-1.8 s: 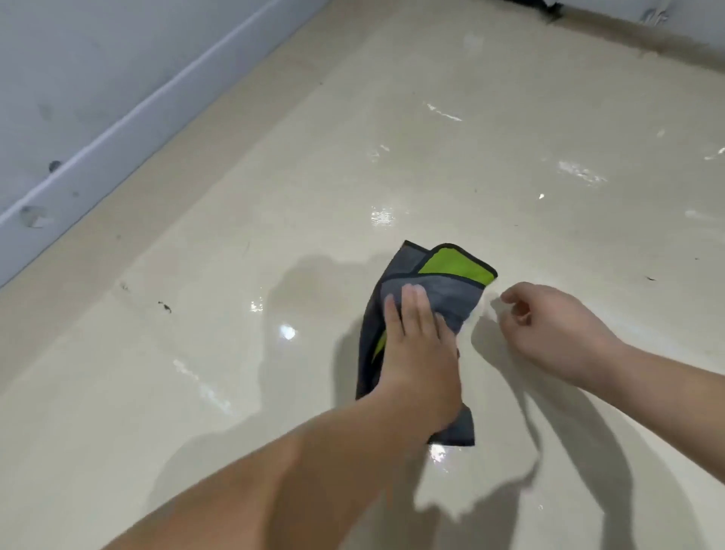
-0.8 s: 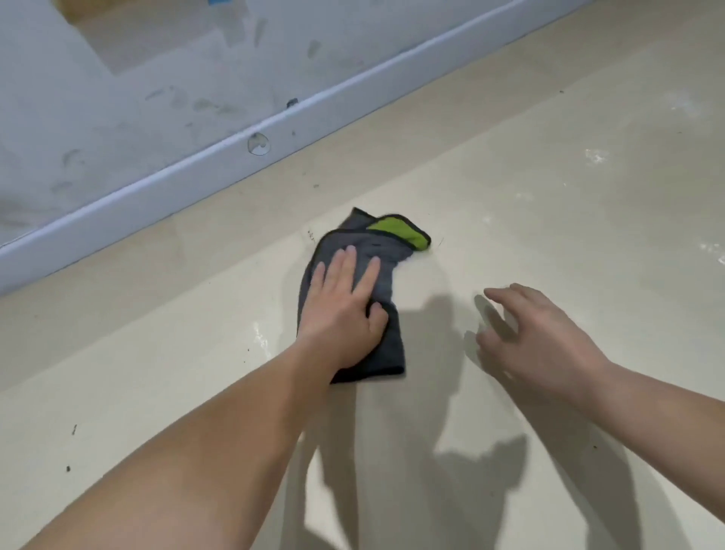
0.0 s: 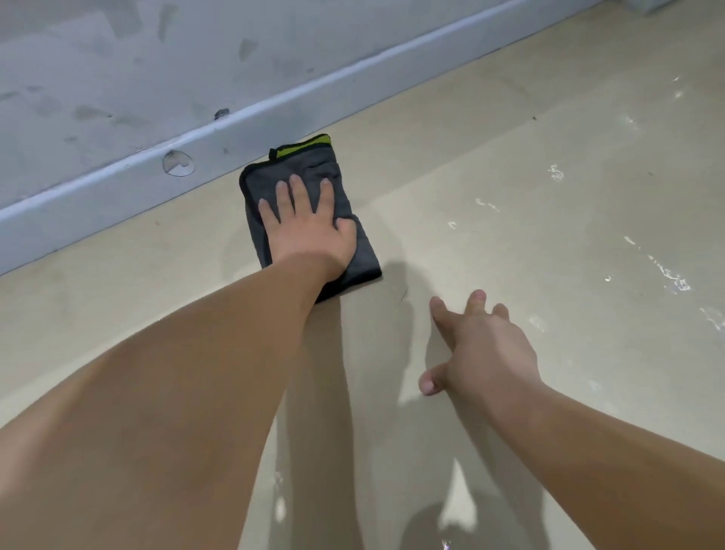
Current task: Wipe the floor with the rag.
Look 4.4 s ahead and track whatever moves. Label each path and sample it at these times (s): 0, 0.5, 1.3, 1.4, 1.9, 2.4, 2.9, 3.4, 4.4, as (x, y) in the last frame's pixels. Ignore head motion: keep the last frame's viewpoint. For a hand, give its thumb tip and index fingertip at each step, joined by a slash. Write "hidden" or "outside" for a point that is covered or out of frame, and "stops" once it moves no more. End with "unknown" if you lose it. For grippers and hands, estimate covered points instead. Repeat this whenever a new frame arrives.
gray and green rag: (308, 215) (403, 284) (506, 323) (592, 394) (705, 534) (687, 460) outside outside outside
left hand: (337, 220)/(321, 183) (427, 315)/(437, 271) (548, 347)/(530, 293) (646, 433)/(634, 367) (629, 508)/(623, 462) (705, 545)/(675, 501) outside outside outside
right hand: (433, 382)/(434, 289) (442, 354)/(456, 313) (661, 447)/(642, 444) (720, 475)/(697, 437) (625, 535)/(689, 455) (670, 506)/(631, 394) outside outside outside

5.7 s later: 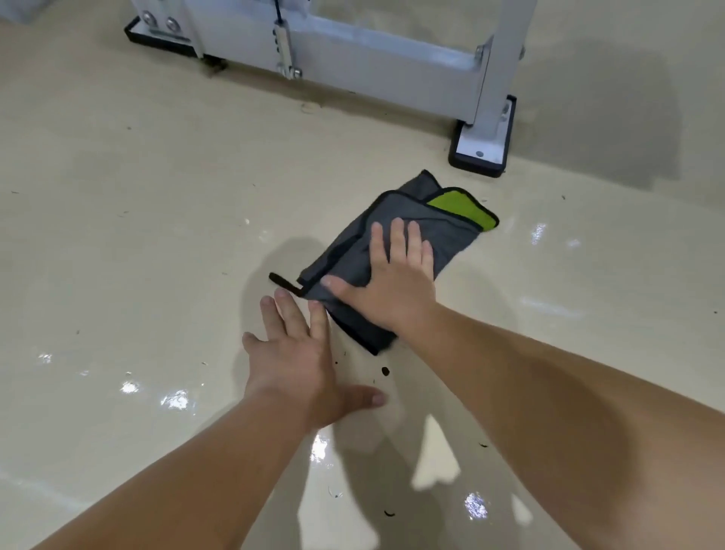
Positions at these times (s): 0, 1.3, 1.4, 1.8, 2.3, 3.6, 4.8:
gray and green rag: (391, 255) (442, 238) (475, 246) (441, 299) (439, 295) (179, 166) outside
left hand: (387, 396)/(311, 295) (482, 236)/(469, 198) (515, 259)/(515, 221) (453, 333)/(460, 282) (466, 327)/(475, 264) (211, 178)/(209, 144) (8, 115)/outside
right hand: (328, 274)/(382, 219) (491, 338)/(530, 253) (493, 336)/(533, 255) (492, 334)/(532, 251) (489, 342)/(528, 255) (205, 199)/(241, 155) (106, 195)/(102, 108)

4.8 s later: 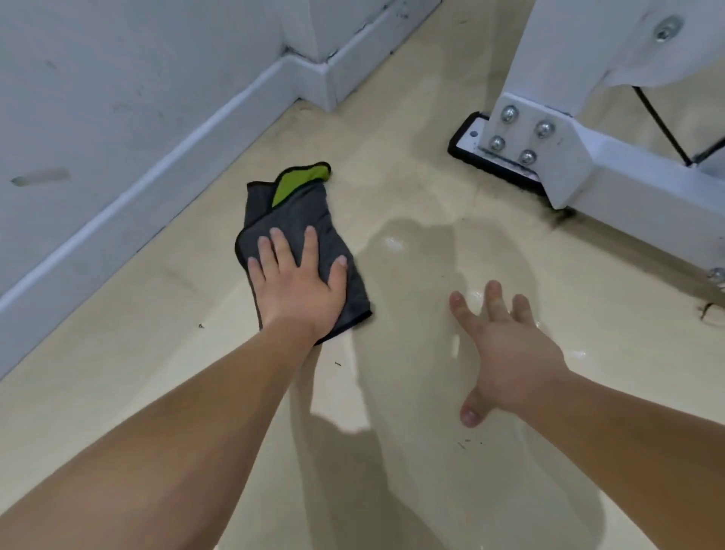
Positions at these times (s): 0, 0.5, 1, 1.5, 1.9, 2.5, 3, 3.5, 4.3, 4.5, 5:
gray and green rag: (300, 249) (245, 233) (388, 299) (411, 304) outside outside outside outside outside outside outside
left hand: (340, 259)/(306, 229) (281, 223)/(254, 197) (428, 335)/(429, 286) (462, 322)/(430, 274) outside outside outside outside outside outside outside
right hand: (458, 425)/(452, 282) (454, 420)/(446, 276) (459, 421)/(453, 281) (598, 463)/(568, 430) outside outside outside outside outside outside outside

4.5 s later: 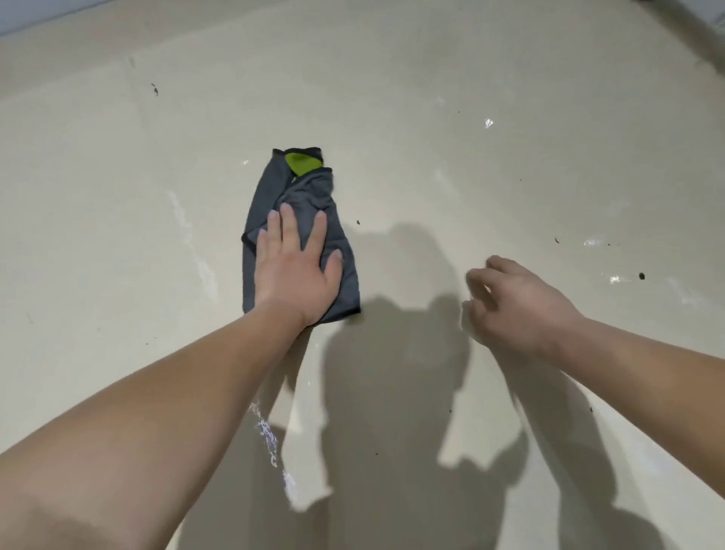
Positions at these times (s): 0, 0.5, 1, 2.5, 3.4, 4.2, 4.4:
gray and green rag: (298, 238) (535, 385) (421, 437) outside outside outside outside
left hand: (334, 251)/(314, 213) (571, 438)/(587, 389) (433, 497)/(419, 429) outside outside outside outside
right hand: (471, 301)/(483, 304) (605, 383)/(610, 382) (488, 357)/(471, 346) outside outside outside outside

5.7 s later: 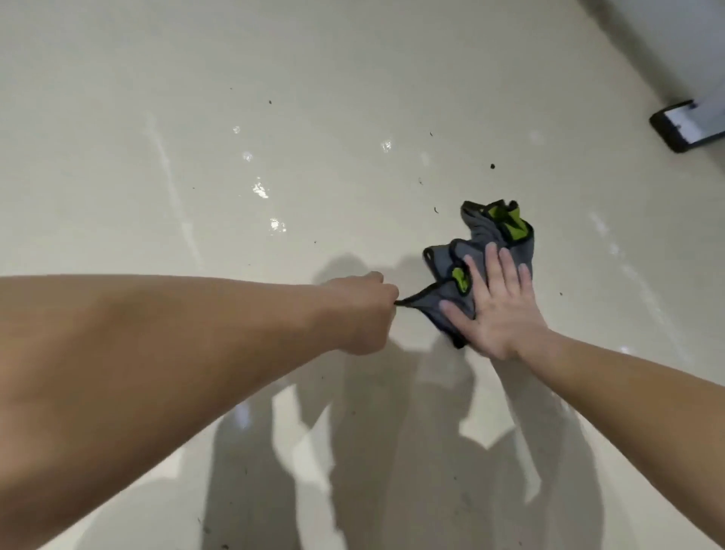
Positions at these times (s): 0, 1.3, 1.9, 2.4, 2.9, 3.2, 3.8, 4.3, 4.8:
gray and green rag: (481, 272) (220, 401) outside outside outside outside (67, 204) (78, 208) outside
left hand: (368, 316)/(377, 314) (251, 408)/(270, 355) outside outside outside outside (96, 218)/(96, 164) (92, 217)/(116, 189) outside
right hand: (447, 300)/(476, 254) (271, 346)/(270, 358) outside outside outside outside (125, 195)/(145, 211) (116, 173)/(136, 192) outside

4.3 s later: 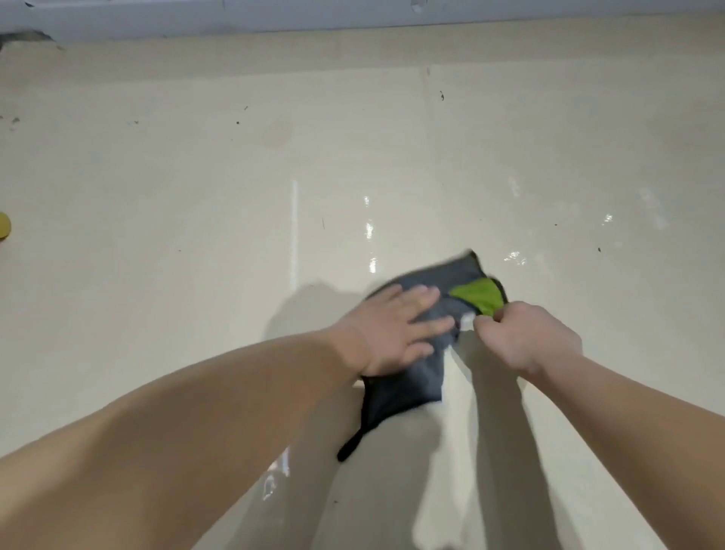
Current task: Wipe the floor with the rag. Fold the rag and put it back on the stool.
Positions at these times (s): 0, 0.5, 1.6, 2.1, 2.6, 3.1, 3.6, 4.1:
gray and green rag: (417, 329) (163, 413) (51, 440) (35, 406) outside (68, 453) (33, 460) (75, 396)
left hand: (429, 342)/(447, 314) (175, 415)/(188, 364) (42, 410)/(46, 368) (65, 409)/(45, 362) outside/(45, 477) (80, 418)/(68, 395) (41, 389)/(47, 384) (28, 357)/(54, 380)
right hand: (487, 317)/(498, 340) (229, 361)/(225, 369) (59, 442)/(35, 439) (76, 390)/(58, 399) (19, 454)/outside (111, 396)/(94, 403) (18, 365)/(35, 388) (68, 328)/(71, 341)

